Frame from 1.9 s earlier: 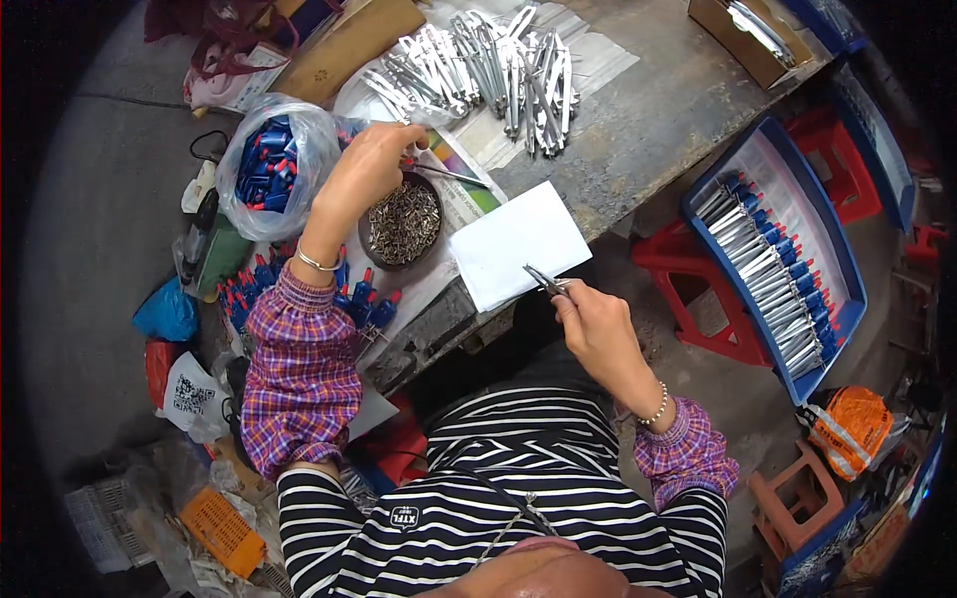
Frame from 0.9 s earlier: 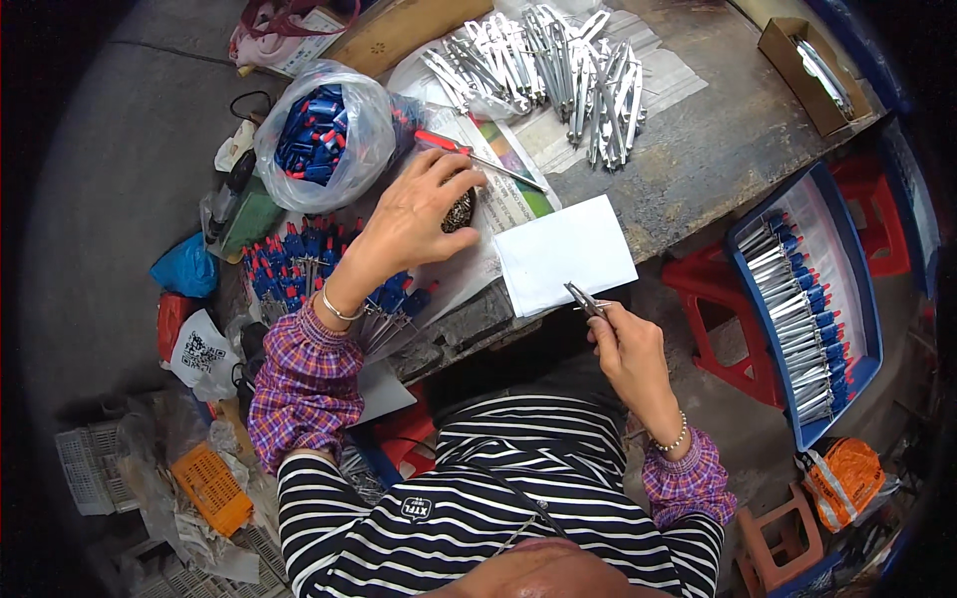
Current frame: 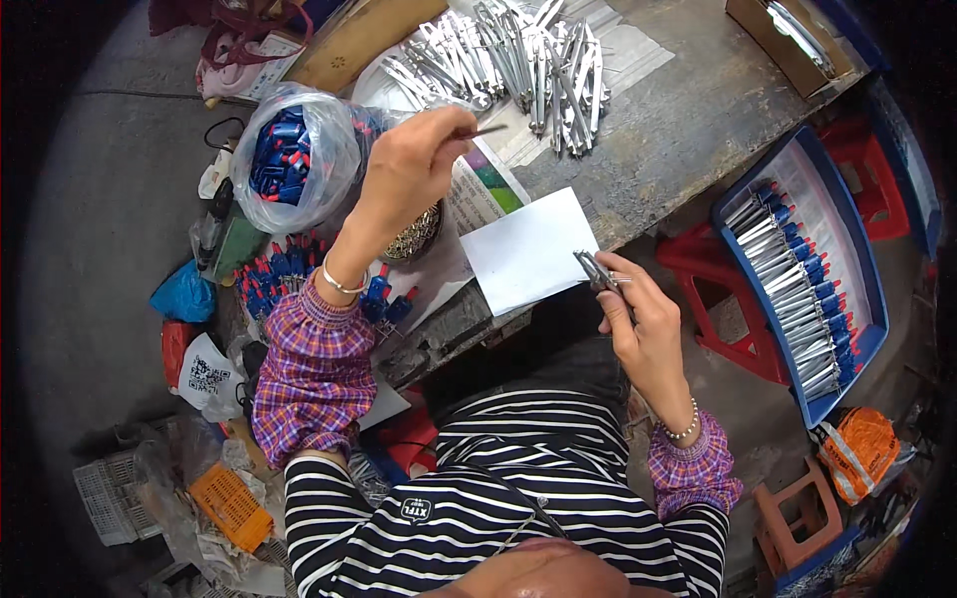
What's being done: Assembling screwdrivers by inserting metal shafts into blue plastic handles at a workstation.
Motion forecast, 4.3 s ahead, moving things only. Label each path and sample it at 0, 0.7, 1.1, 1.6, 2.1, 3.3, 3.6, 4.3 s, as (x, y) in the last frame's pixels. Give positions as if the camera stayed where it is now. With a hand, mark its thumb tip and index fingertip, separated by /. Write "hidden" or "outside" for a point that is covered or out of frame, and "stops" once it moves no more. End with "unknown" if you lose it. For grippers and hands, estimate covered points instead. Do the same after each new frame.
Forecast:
red-handled screwdriver: (467, 135) (474, 193) (471, 173) (467, 200) (377, 338) (432, 144) hidden hidden
metal compass legs with crossbar: (603, 278) (613, 302) (597, 285) (561, 302) (547, 303) (558, 255) (565, 252) (561, 291)
left hand: (460, 145)/(469, 129) (493, 220)/(502, 212) (488, 199)/(500, 191) (495, 233)/(504, 218) (463, 325)/(465, 320) (391, 136)/(421, 126) (368, 138)/(413, 119) (383, 156)/(438, 134)
right hand: (609, 292)/(604, 274) (615, 313)/(610, 299) (601, 300)/(595, 296) (569, 319)/(574, 307) (561, 329)/(566, 325) (555, 284)/(567, 281) (555, 279)/(564, 279) (559, 314)/(562, 309)

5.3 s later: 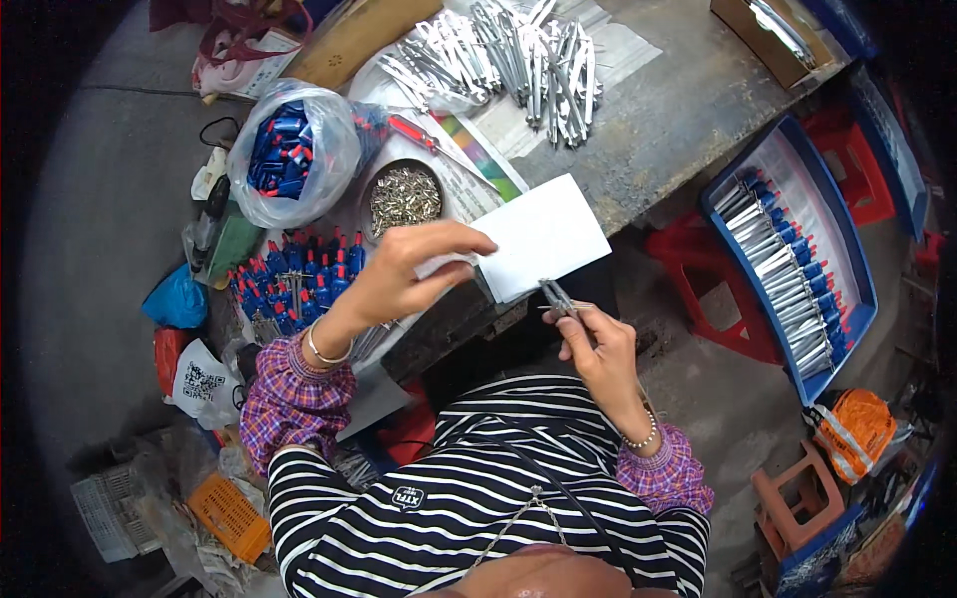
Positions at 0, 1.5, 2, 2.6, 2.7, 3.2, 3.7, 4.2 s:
metal compass legs with crossbar: (562, 306) (520, 349) (522, 344) stops
blue plastic handle with red tip: hidden hidden hidden hidden hidden (258, 146) (434, 269) (477, 293)
left hand: (461, 271)/(482, 250) (364, 175)/(365, 153) (347, 227)/(351, 201) (309, 155)/(309, 132) (303, 148)/(303, 130) (257, 149)/(258, 135) (406, 245)/(418, 237) (455, 270)/(466, 264)
right hand: (565, 321)/(557, 312) (518, 360)/(505, 359) (521, 356)/(508, 356) (524, 356)/(513, 359) stops

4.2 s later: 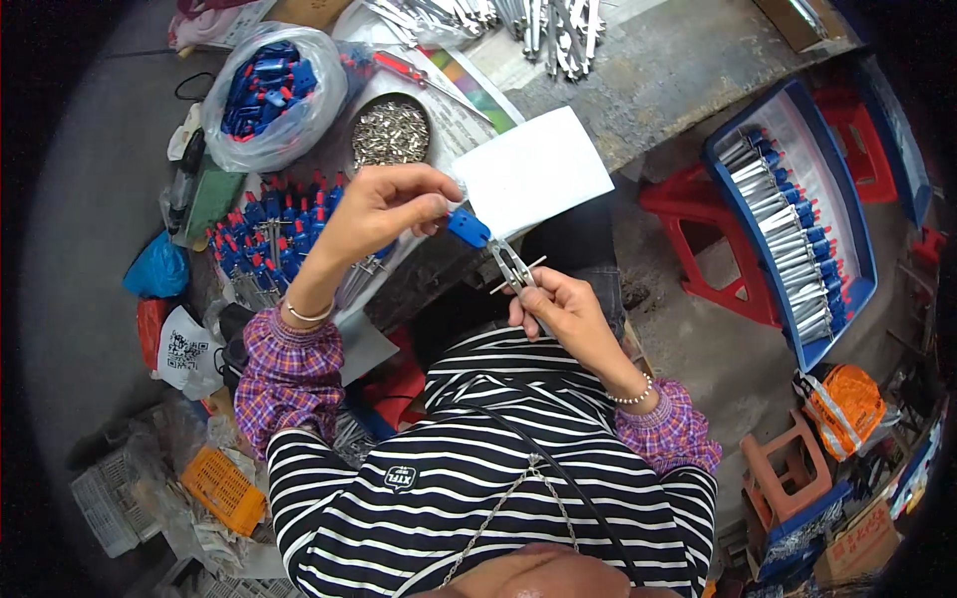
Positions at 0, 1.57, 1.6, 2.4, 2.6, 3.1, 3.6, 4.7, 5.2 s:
metal compass legs with crossbar: (520, 280) (515, 291) (515, 291) (515, 290) (512, 295) stops
blue plastic handle with red tip: (467, 227) (486, 272) (486, 272) (492, 274) (489, 280) stops
left hand: (442, 202)/(455, 197) (478, 289)/(494, 259) (479, 289)/(494, 260) (483, 290)/(497, 263) (480, 296)/(493, 267) stops
right hand: (521, 292)/(505, 294) (514, 299)/(511, 314) (515, 299)/(512, 315) (517, 299)/(512, 315) (514, 303)/(508, 318) (516, 304)/(509, 320) (516, 302)/(510, 315) (519, 305)/(512, 315) (517, 308)/(515, 321)

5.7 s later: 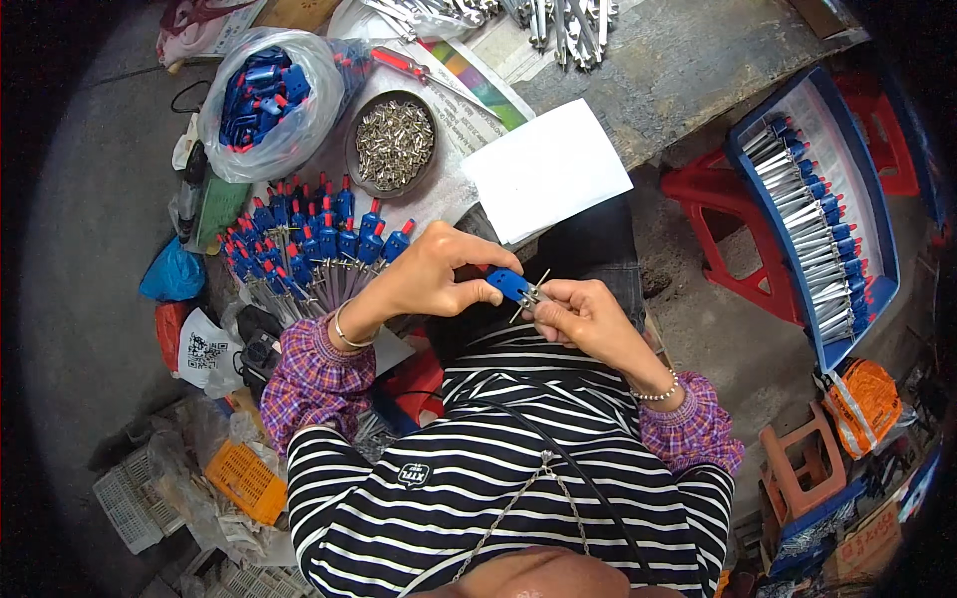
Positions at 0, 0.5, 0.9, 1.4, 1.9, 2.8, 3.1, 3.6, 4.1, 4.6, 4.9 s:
metal compass legs with crossbar: (532, 299) (546, 287) (552, 292) (543, 281) (541, 276) (559, 269) (559, 260) (562, 242) (562, 243) (564, 259) (558, 265)
blue plastic handle with red tip: (508, 283) (522, 263) (530, 267) (521, 251) (522, 245) (539, 235) (540, 227) (542, 210) (543, 210) (545, 227) (534, 234)
left hand: (501, 299)/(509, 272) (455, 230)/(468, 189) (401, 158)/(395, 147) (387, 156)/(385, 144) (495, 250)/(494, 239) (479, 176)/(473, 166) (478, 183)/(476, 171) (492, 188)/(493, 176) (487, 209)/(488, 200) (520, 247)/(510, 235) (515, 246)/(504, 237)
right hand: (533, 310)/(528, 318) (545, 296)/(535, 305) (548, 294)/(553, 314) (540, 289)/(535, 302) (540, 287)/(528, 287) (555, 280)/(543, 285) (558, 271)/(545, 273) (559, 253)/(545, 258) (558, 253)/(545, 256) (560, 271)/(550, 266) (555, 278)/(545, 272)

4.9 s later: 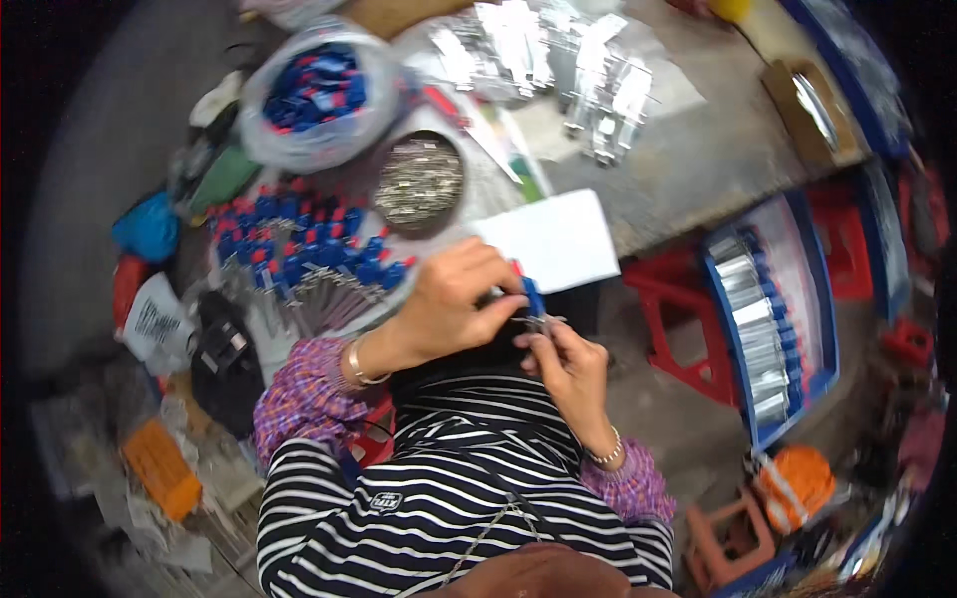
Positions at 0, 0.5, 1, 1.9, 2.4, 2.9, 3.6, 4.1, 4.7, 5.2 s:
metal compass legs with crossbar: (541, 326) (561, 330) (533, 337) (531, 348) (539, 340) (538, 343) (530, 340) stops
blue plastic handle with red tip: (531, 295) (548, 301) (516, 307) (516, 316) (528, 306) (527, 310) (521, 305) (523, 306) (520, 312) (521, 314)
left hand: (514, 301)/(509, 291) (529, 304)/(525, 286) (513, 322)/(521, 292) (512, 330)/(524, 301) (406, 201)/(408, 178) (411, 186)/(412, 176) (432, 222)/(435, 216) (499, 307)/(504, 300) (508, 317)/(505, 306) (514, 317)/(522, 279)
right hand: (537, 336)/(528, 330) (551, 341)/(542, 337) (527, 347)/(521, 344) (527, 357)/(519, 359) (534, 348)/(521, 344) (532, 350)/(519, 346) (528, 347)/(511, 341) (527, 349)/(514, 342) (524, 354)/(511, 362) (527, 359)/(514, 361)

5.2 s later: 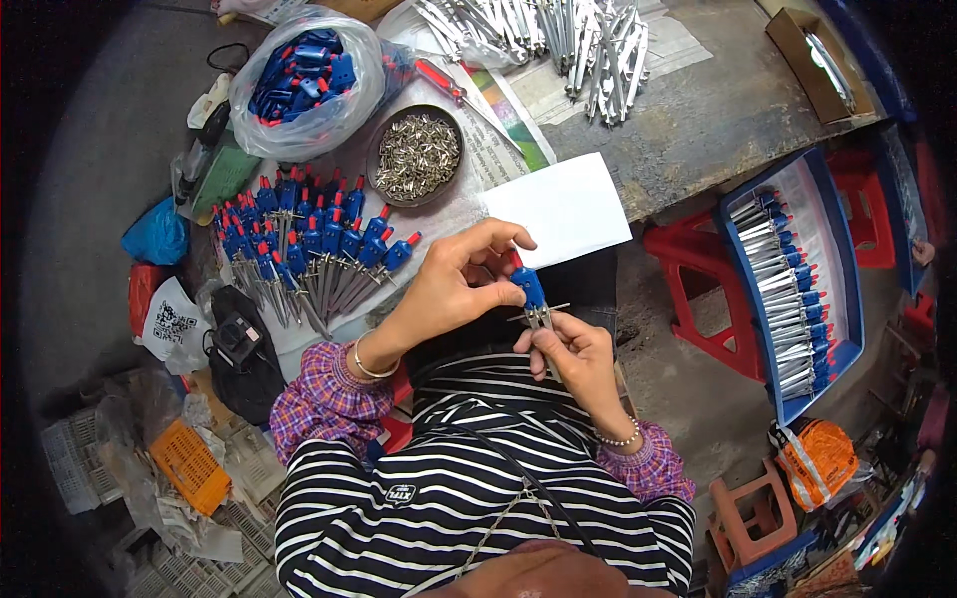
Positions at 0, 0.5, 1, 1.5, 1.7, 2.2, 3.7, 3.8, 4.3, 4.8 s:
red-handled screwdriver: (464, 99) (464, 99) (465, 100) (463, 155) (461, 222) (504, 269) (437, 111) stops
metal compass legs with crossbar: (540, 321) (541, 330) (565, 294) (556, 288) (556, 288) (557, 285) (339, 261) (276, 229) (234, 254) hidden
blue plastic handle with red tip: (526, 287) (523, 307) (552, 259) (544, 251) (544, 253) (538, 233) (310, 211) (243, 192) (219, 223) hidden
left hand: (519, 290)/(524, 250) (503, 293)/(516, 281) (435, 89)/(463, 71) (487, 192)/(503, 179) (509, 242)/(521, 234) (542, 271)/(562, 263) (312, 220)/(323, 193) (243, 200)/(249, 174) (218, 222)/(222, 214) (198, 242)/(202, 234)
right hand: (536, 334)/(523, 336) (535, 333)/(521, 326) (558, 292)/(546, 278) (547, 285)/(535, 273) (547, 285)/(537, 275) (545, 284)/(533, 276) (482, 334)/(475, 268) (482, 336)/(470, 285) (495, 335)/(483, 317) (598, 197)/(587, 175)

